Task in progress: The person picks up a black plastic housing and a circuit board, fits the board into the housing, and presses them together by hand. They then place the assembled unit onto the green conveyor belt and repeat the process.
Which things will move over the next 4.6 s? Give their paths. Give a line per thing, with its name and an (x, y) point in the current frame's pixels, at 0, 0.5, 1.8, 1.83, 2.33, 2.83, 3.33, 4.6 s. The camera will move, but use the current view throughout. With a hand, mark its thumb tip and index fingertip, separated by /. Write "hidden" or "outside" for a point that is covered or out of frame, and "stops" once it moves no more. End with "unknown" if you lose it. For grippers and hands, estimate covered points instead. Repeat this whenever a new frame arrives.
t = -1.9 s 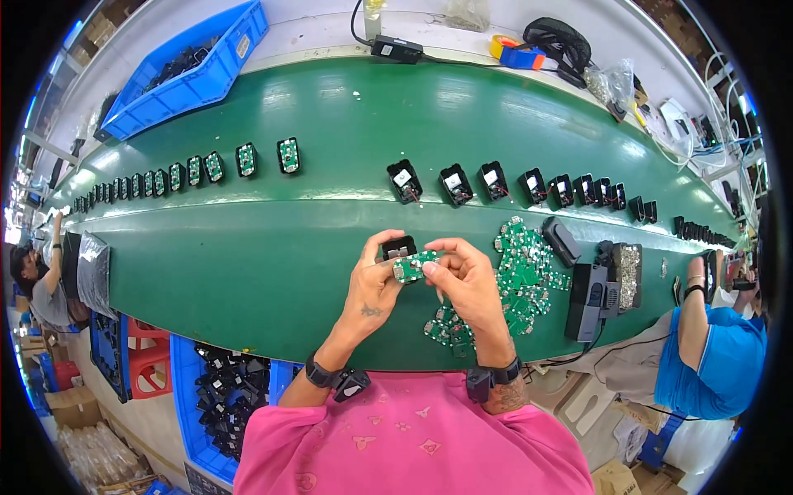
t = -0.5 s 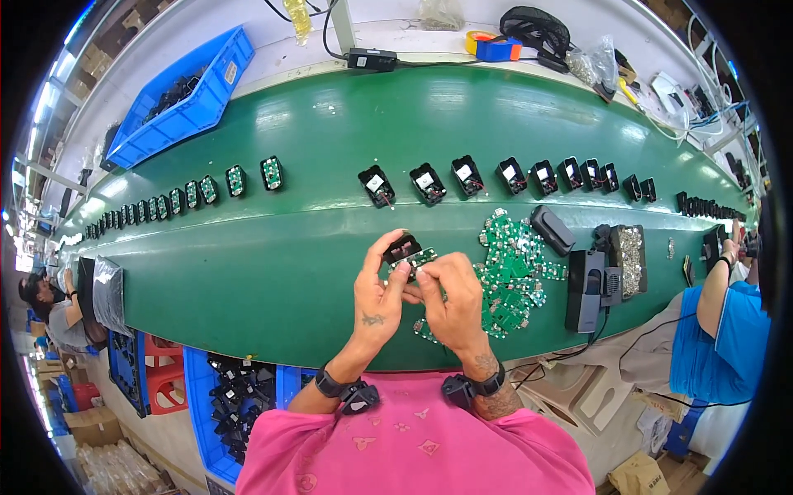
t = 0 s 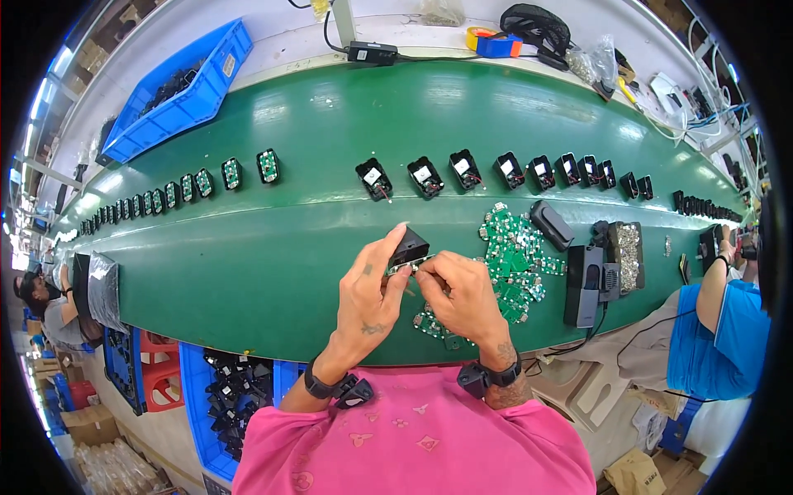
black plastic housing: (408, 246) (411, 251) (417, 250) (417, 250) (427, 247) (424, 244) (432, 248) (313, 160)
green circuit board: (411, 265) (411, 269) (416, 254) (420, 252) (424, 267) (423, 250) (431, 251) (313, 159)
left hand: (404, 267)/(400, 226) (406, 272)/(402, 228) (417, 280)/(409, 227) (419, 280)/(411, 226) (408, 266)/(420, 226) (414, 246)/(412, 220) (418, 244)/(423, 225) (390, 200)/(365, 161)
right hand: (424, 277)/(428, 277) (425, 281)/(430, 280) (429, 265)/(431, 261) (431, 265)/(431, 261) (431, 267)/(436, 276) (430, 256)/(441, 262) (436, 248)/(434, 219) (442, 308)/(445, 272)

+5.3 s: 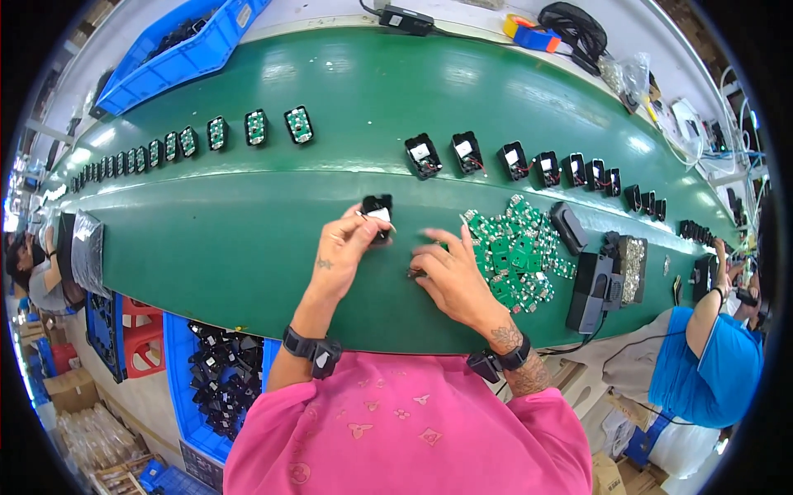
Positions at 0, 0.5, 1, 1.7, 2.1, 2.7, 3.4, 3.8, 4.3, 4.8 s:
black plastic housing: (377, 217) (397, 241) (408, 236) (429, 243) (420, 226) (436, 229) (433, 232) (432, 230) (427, 234) (430, 236)
green circuit board: (416, 272) (432, 235) (417, 250) (420, 253) (424, 242) (432, 249) (437, 249) (433, 247) (428, 252) (431, 243)
left hand: (372, 223)/(385, 228) (400, 243)/(410, 246) (408, 258)/(419, 230) (421, 262)/(426, 224) (412, 251)/(407, 208) (412, 258)/(422, 215) (414, 262)/(424, 219) (417, 258)/(415, 215) (416, 261)/(416, 223) (420, 254)/(412, 210)
right hand: (423, 282)/(418, 272) (446, 236)/(434, 223) (427, 252)/(427, 232) (430, 251)/(425, 242) (444, 251)/(445, 250) (440, 264)/(444, 268) (436, 265)/(440, 267) (437, 260)/(436, 262) (436, 260)/(439, 261) (441, 247)/(443, 250)

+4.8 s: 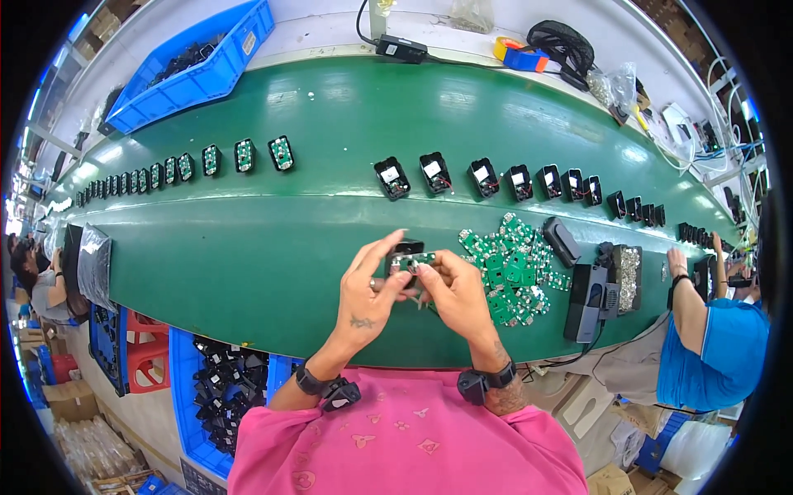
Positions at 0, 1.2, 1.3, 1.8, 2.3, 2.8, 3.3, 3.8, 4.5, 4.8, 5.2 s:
black plastic housing: (408, 256) (432, 252) (430, 249) (431, 253) (402, 208) (405, 213) (449, 274) (431, 255) (320, 160) (334, 155) (334, 155)
black plastic housing: (392, 178) (392, 178) (392, 178) (392, 178) (392, 178) (392, 178) (392, 178) (392, 178) (392, 178) (392, 178) (402, 191)
green circuit board: (411, 262) (432, 260) (431, 254) (431, 255) (400, 206) hidden hidden hidden (320, 160) (334, 154) (334, 154)
green circuit board: hidden hidden hidden hidden hidden hidden hidden hidden hidden (481, 244) (491, 229)
left hand: (400, 273)/(391, 231) (410, 267)/(415, 226) (414, 263)/(414, 229) (410, 252)/(407, 235) (385, 203)/(387, 191) (378, 224)/(371, 204) (440, 296)/(444, 250) (430, 274)/(425, 237) (318, 149)/(305, 152) (375, 186)/(350, 150) (402, 208)/(402, 192)
right hand: (421, 266)/(425, 269) (431, 258)/(438, 273) (432, 257)/(438, 264) (423, 250)/(421, 226) (407, 224)/(408, 193) (404, 274)/(420, 202) (434, 276)/(428, 234) (423, 283)/(422, 269) (483, 253)/(493, 234) (482, 249)/(487, 236) (492, 243)/(492, 231)

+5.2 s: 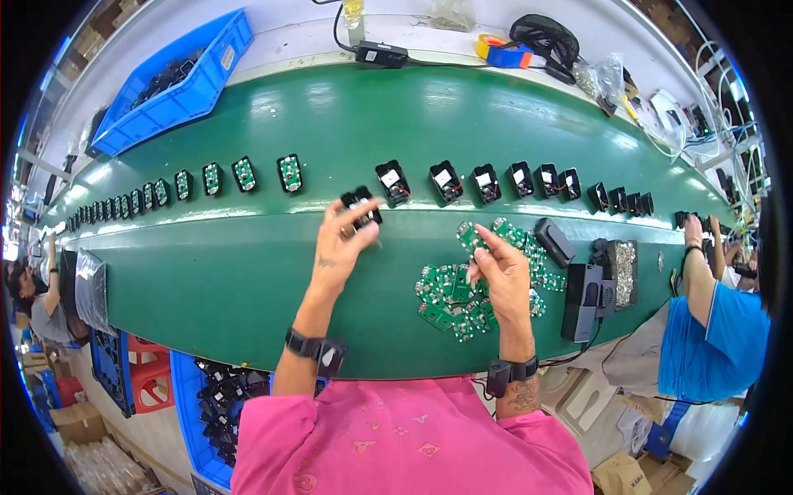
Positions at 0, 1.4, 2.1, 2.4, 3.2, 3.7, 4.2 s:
black plastic housing: (361, 208) (445, 274) (437, 267) (440, 277) (428, 267) (435, 272) (437, 263)
green circuit board: (472, 238) (428, 282) (433, 279) (427, 292) (424, 280) (450, 292) (435, 278)
left hand: (374, 222)/(376, 204) (434, 290)/(426, 249) (420, 290)/(412, 246) (416, 300)/(423, 258) (420, 297)/(414, 251) (419, 291)/(422, 251) (409, 281)/(417, 244)
right hand: (474, 252)/(474, 239) (429, 277)/(428, 268) (437, 289)/(442, 289) (436, 301)/(441, 300) (434, 284)/(437, 281) (449, 280)/(451, 298) (440, 277)/(445, 290)

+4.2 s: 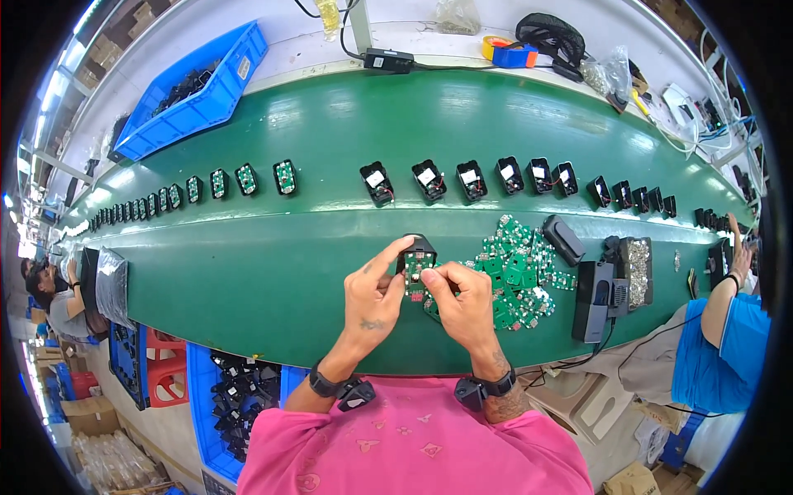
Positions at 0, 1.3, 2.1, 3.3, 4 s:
black plastic housing: (416, 257) (410, 257) (322, 177) stops
black plastic housing: (377, 183) (377, 183) (370, 178) (425, 275) (428, 264)
green circuit board: (418, 272) hidden (322, 176) stops
green circuit board: hidden hidden hidden (448, 269) (433, 278)
left hand: (398, 277)/(404, 240) (390, 255)/(386, 238) (382, 194)/(364, 156) (431, 278)/(434, 293) (435, 295)/(423, 241)
right hand: (425, 272)/(432, 285) (420, 271)/(420, 240) (443, 301)/(448, 280) (455, 282)/(462, 275) (453, 293)/(451, 287)

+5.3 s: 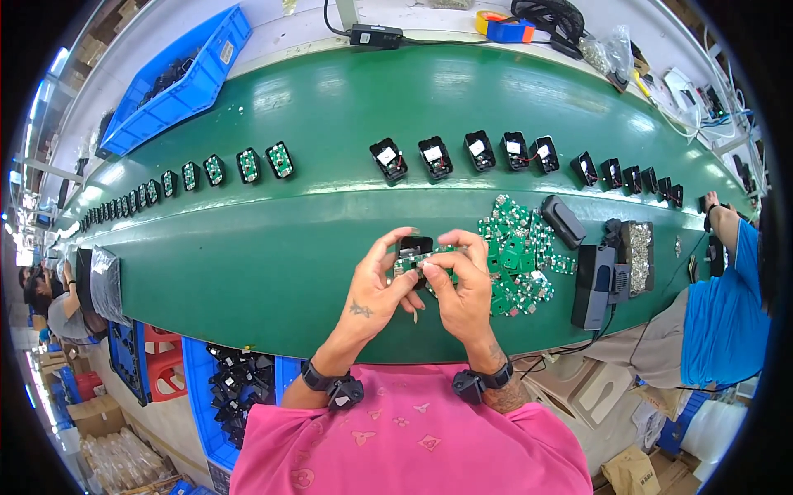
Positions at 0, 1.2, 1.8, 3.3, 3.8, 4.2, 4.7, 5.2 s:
black plastic housing: (414, 252) (411, 256) (408, 263) (433, 243) (428, 245) stops
green circuit board: (416, 261) (416, 268) (417, 270) (441, 271) (437, 266) (439, 269) (429, 255) (426, 254)
left hand: (420, 272)/(411, 232) (407, 282)/(409, 227) (405, 280)/(414, 236) (423, 267)/(424, 222) (426, 268)/(419, 225) (420, 271)/(417, 223) (412, 266)/(411, 221) (417, 249)/(415, 227)
right hand: (425, 268)/(426, 264) (428, 281)/(430, 280) (423, 278)/(427, 277) (447, 269)/(450, 284) (444, 264)/(450, 275) (448, 262)/(450, 278) (434, 252)/(443, 265) (436, 247)/(436, 221)

